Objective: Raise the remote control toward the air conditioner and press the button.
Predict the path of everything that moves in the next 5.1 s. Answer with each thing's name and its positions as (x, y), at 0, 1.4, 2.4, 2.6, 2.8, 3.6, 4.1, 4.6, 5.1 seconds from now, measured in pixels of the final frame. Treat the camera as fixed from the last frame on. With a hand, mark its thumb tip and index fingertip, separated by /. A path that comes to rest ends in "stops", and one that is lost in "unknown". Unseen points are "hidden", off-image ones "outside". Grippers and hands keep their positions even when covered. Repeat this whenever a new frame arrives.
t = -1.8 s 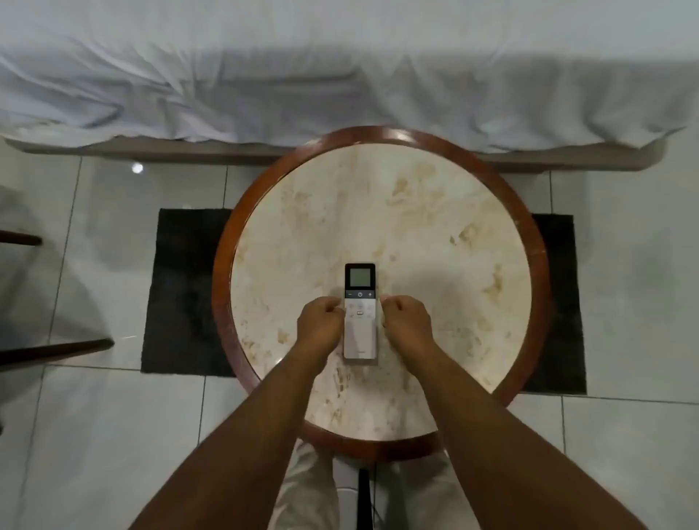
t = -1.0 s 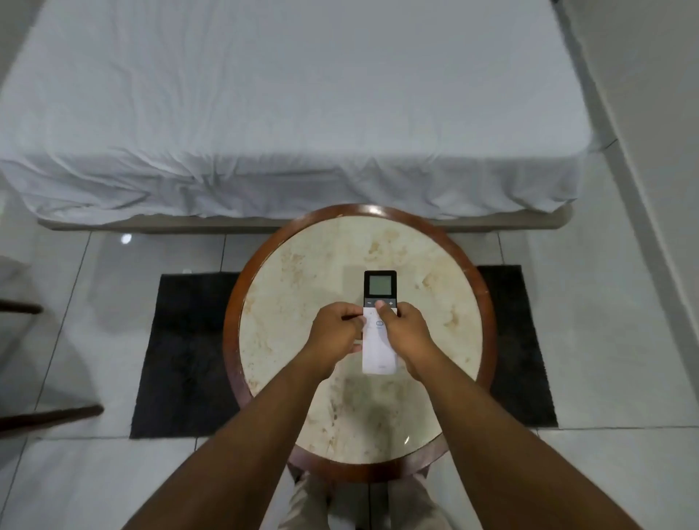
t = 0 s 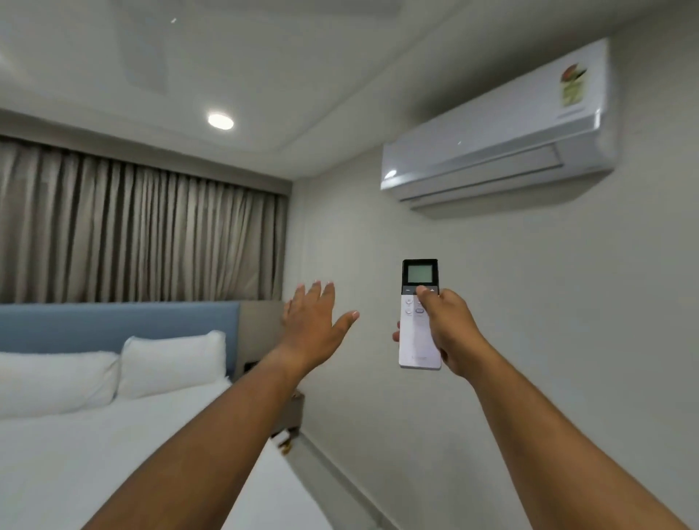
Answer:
white air conditioner remote with black top: (421, 314) (525, 210) (511, 223) (510, 226) (511, 228) (518, 231) (522, 224) (526, 221) (530, 222)
left hand: (354, 309)/(328, 280) (444, 229)/(400, 184) (437, 227)/(391, 178) (435, 227)/(389, 179) (436, 228)/(390, 180) (438, 229)/(392, 182) (435, 222)/(388, 174) (443, 221)/(397, 168) (446, 221)/(400, 169)
right hand: (421, 290)/(415, 303) (520, 195)/(515, 199) (512, 213)/(504, 218) (511, 216)/(502, 220) (511, 217)/(504, 221) (519, 221)/(513, 225) (523, 215)/(515, 218) (528, 212)/(521, 214) (531, 213)/(523, 216)

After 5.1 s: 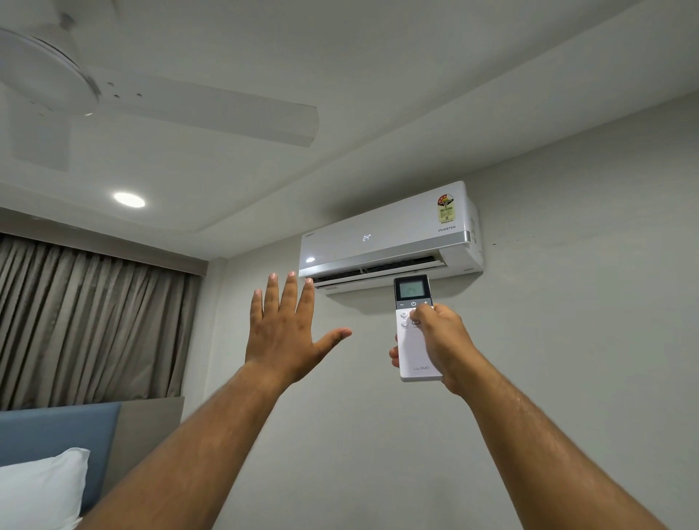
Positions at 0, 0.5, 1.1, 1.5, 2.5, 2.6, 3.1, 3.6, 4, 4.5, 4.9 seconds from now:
left hand: (345, 328)/(305, 275) (345, 327)/(305, 274) (340, 329)/(299, 275) (337, 328)/(297, 276) (330, 332)/(291, 280) (330, 332)/(291, 280) (324, 335)/(285, 283) (330, 337)/(292, 284) (333, 335)/(295, 283) (337, 335)/(299, 282) (338, 333)/(300, 279)

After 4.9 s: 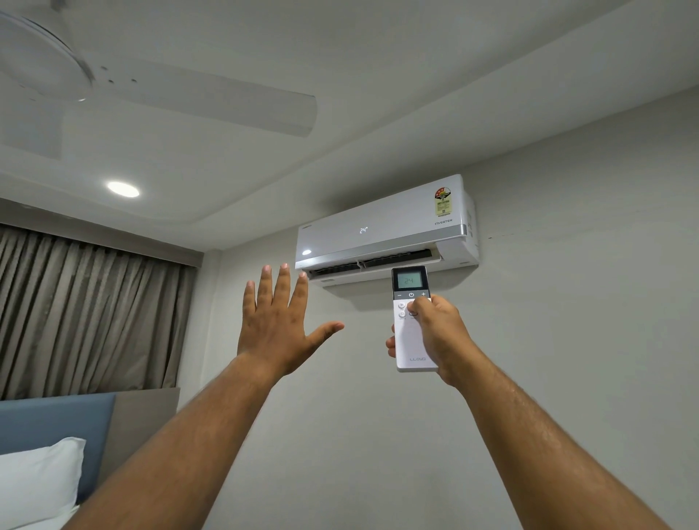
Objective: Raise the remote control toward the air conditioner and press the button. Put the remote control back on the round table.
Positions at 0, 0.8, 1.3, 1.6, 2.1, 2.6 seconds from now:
white air conditioner remote with black top: (413, 318) (416, 322) (366, 331) (258, 393) outside hidden
left hand: (337, 321)/(299, 269) (337, 321)/(299, 271) (317, 303)/(317, 320) (237, 376)/(244, 381) outside unknown
right hand: (413, 310)/(407, 311) (421, 308)/(410, 315) (375, 310)/(361, 325) (275, 368)/(254, 379) outside unknown

